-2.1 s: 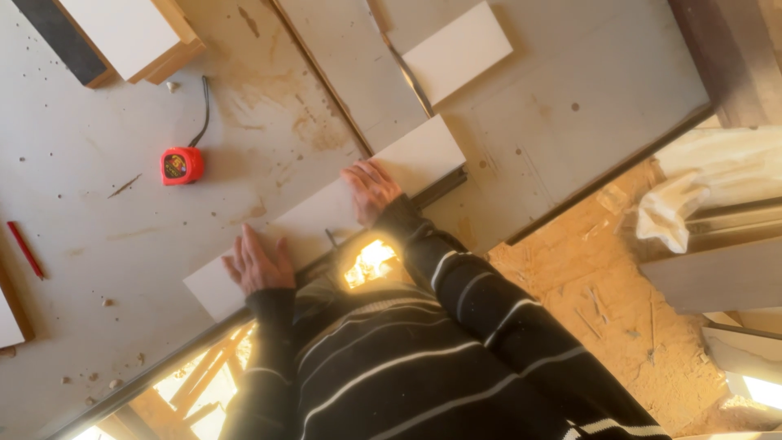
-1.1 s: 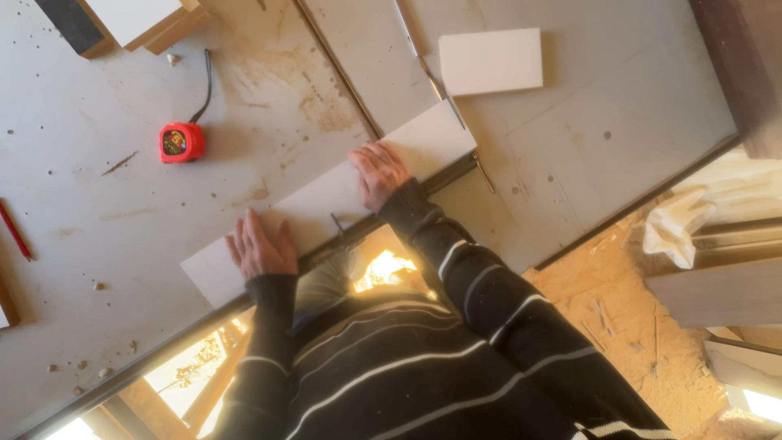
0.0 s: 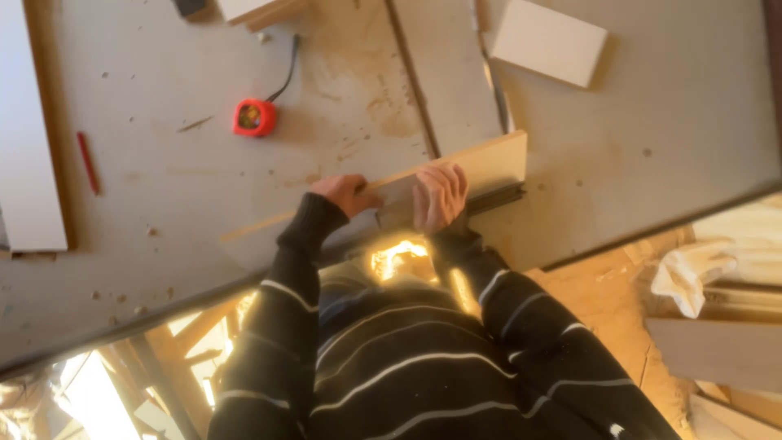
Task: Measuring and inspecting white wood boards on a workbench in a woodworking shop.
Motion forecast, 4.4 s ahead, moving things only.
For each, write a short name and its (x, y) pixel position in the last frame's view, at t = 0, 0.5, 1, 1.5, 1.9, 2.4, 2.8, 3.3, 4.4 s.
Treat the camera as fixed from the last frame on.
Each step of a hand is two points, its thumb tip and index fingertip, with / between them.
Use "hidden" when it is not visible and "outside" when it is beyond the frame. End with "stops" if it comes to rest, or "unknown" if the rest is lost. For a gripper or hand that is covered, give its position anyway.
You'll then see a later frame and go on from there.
white board, medium length: (381, 198) (513, 86) (428, 194) (531, 162) (510, 168) (512, 165) (497, 168) (508, 155) (472, 171)
thin wood offcut strip: hidden hidden hidden (490, 68) (490, 68) (490, 68) (519, 74) hidden (70, 185)
left hand: (380, 202)/(360, 193) (426, 182)/(419, 161) (295, 241)/(303, 218) (356, 194)/(349, 187) (387, 193)/(385, 166) (405, 243)/(394, 166) (403, 244)/(398, 165) (404, 230)/(398, 168) (415, 233)/(402, 168)
right hand: (422, 184)/(425, 176) (545, 129)/(524, 114) (384, 174)/(417, 175) (427, 180)/(438, 166) (402, 185)/(420, 160) (481, 134)/(489, 130) (519, 113)/(522, 112) (405, 167)/(410, 154) (406, 166)/(409, 148)

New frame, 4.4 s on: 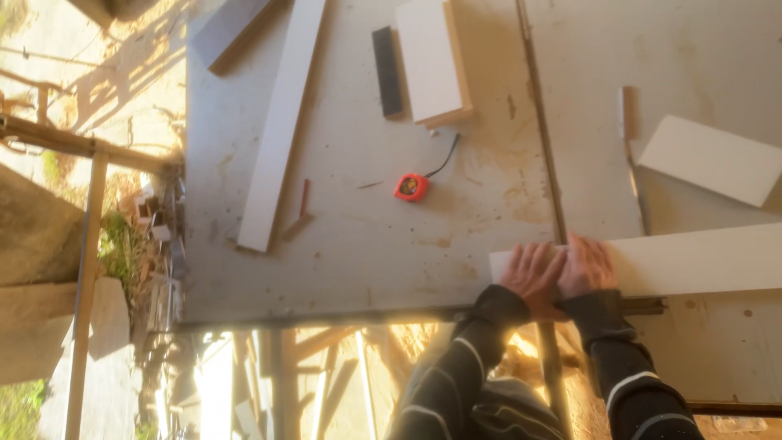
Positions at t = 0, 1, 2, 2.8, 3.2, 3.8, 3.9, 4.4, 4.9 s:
white board, medium length: (648, 265) (665, 228) (598, 235) (588, 251) (594, 277) (409, 255) (401, 267) (377, 285) (343, 316)
short white cut board piece: hidden hidden outside outside outside (599, 291) (580, 287) (567, 288) (482, 305)
left hand: (567, 316)/(562, 248) (565, 289)/(566, 219) (591, 283)/(583, 212) (588, 304)/(575, 229) (577, 272)/(562, 260) (383, 277)/(371, 261) (380, 291)/(371, 277) (362, 310)/(359, 300) (323, 344)/(325, 334)
right hand: (568, 248)/(574, 230) (572, 220)/(583, 202) outside outside outside (577, 290)/(560, 257) (558, 286)/(546, 256) (547, 293)/(535, 260) (489, 317)/(465, 276)

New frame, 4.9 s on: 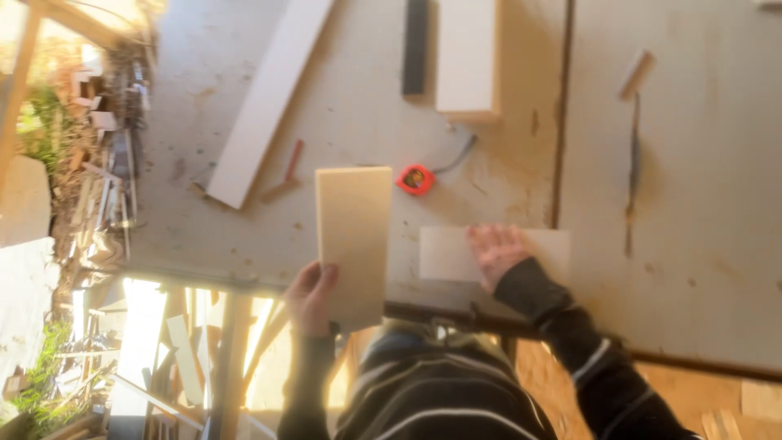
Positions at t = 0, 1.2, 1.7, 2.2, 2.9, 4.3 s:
white board, medium length: (353, 244) (497, 12) stops
short white cut board piece: (494, 255) (412, 171) (424, 206) (383, 216) (383, 216) (367, 171)
long white board: (271, 98) (271, 98) (334, 53) (350, 182) (564, 247) (599, 341)
red tape measure: (414, 180) (414, 180) (414, 180) (414, 180) (414, 180) (408, 121)
left hand: (330, 268)/(330, 260) (366, 90)/(333, 68) (315, 139)/(278, 112) unknown
right hand: (487, 273)/(473, 230) (435, 237)/(437, 213) (442, 256)/(440, 241) (353, 220)/(338, 232) (529, 322)/(529, 329) (618, 361)/(602, 352)

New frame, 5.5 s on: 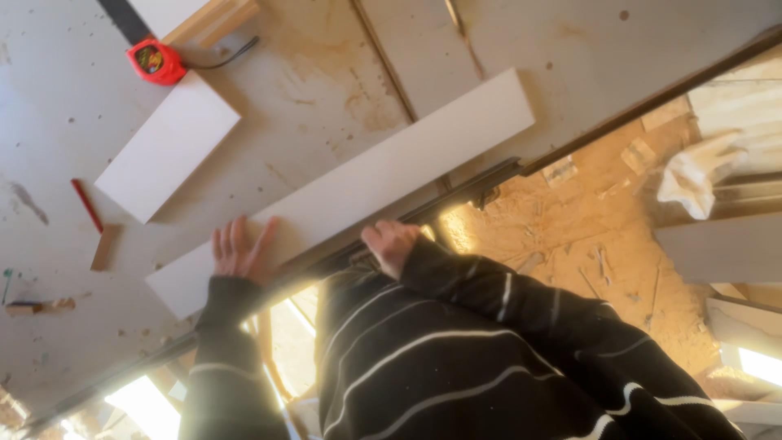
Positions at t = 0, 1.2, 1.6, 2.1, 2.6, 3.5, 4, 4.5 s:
long white board: (342, 193) (336, 205) (345, 198) (355, 186) (349, 186) (347, 175) (335, 188) (330, 218)
left hand: (293, 269)/(271, 222) (319, 213)/(285, 196) (308, 207)/(283, 193) (303, 203)/(283, 188) (307, 198)/(281, 185) (308, 187)/(284, 176) (308, 192)/(283, 183) (295, 234)/(255, 248)
right hand: (376, 244)/(376, 240) (399, 167)/(390, 142) (404, 163)/(396, 134) (401, 150)/(396, 127) (406, 146)/(397, 123) (399, 138)/(392, 114) (403, 141)/(393, 124) (385, 170)/(395, 150)

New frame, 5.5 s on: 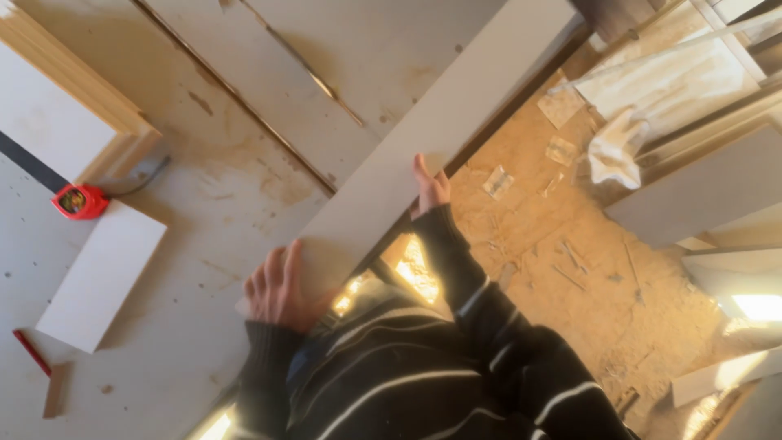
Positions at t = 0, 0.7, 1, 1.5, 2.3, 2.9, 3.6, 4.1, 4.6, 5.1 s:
long white board: (409, 156) (415, 173) (438, 173) (455, 153) (451, 131) (445, 133) (441, 129) (439, 119) (526, 117) (502, 137)
short white cut board piece: hidden hidden hidden hidden hidden hidden hidden hidden (350, 247) (329, 278)
left hand: (338, 291)/(296, 246) (333, 279)/(305, 242) (324, 288)/(314, 252) (363, 301)/(317, 245) (365, 282)/(322, 227) (365, 287)/(320, 230) (366, 285)/(320, 228) (365, 286)/(317, 228) (353, 274)/(295, 231) (320, 292)/(307, 291)
right hand: (419, 154)/(424, 154) (430, 167)/(437, 141) (461, 188)/(424, 127) (452, 140)/(432, 121) (470, 152)/(428, 96) (471, 150)/(425, 97) (474, 141)/(424, 90) (477, 138)/(428, 78) (507, 189)/(461, 141) (459, 227)/(493, 205)

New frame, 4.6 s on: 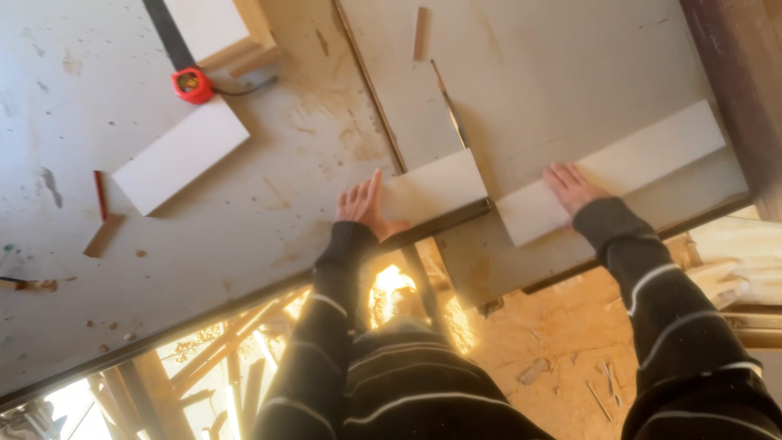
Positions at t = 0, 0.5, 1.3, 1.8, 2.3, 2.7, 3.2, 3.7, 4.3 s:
long white board: (613, 171) (582, 181) (559, 168) (479, 162) (467, 199) (474, 192) (471, 177) (470, 176) (465, 167)
short white cut board piece: (428, 192) (404, 204) (183, 20) (206, 36) stops
left hand: (406, 229)/(378, 171) (376, 226)/(363, 223) (200, 74)/(182, 68) (396, 199)/(389, 175) (370, 234)/(385, 207) (370, 247)/(382, 200) (403, 254)/(389, 192) (402, 245)/(395, 188) (404, 244)/(392, 182)
right hand: (566, 228)/(544, 169) (507, 243)/(545, 240) (531, 237)/(524, 238) (399, 228)/(390, 227) (404, 222)/(411, 191) (380, 235)/(393, 192) (386, 206)/(394, 175) (393, 202)/(400, 172) (394, 192)/(398, 168)

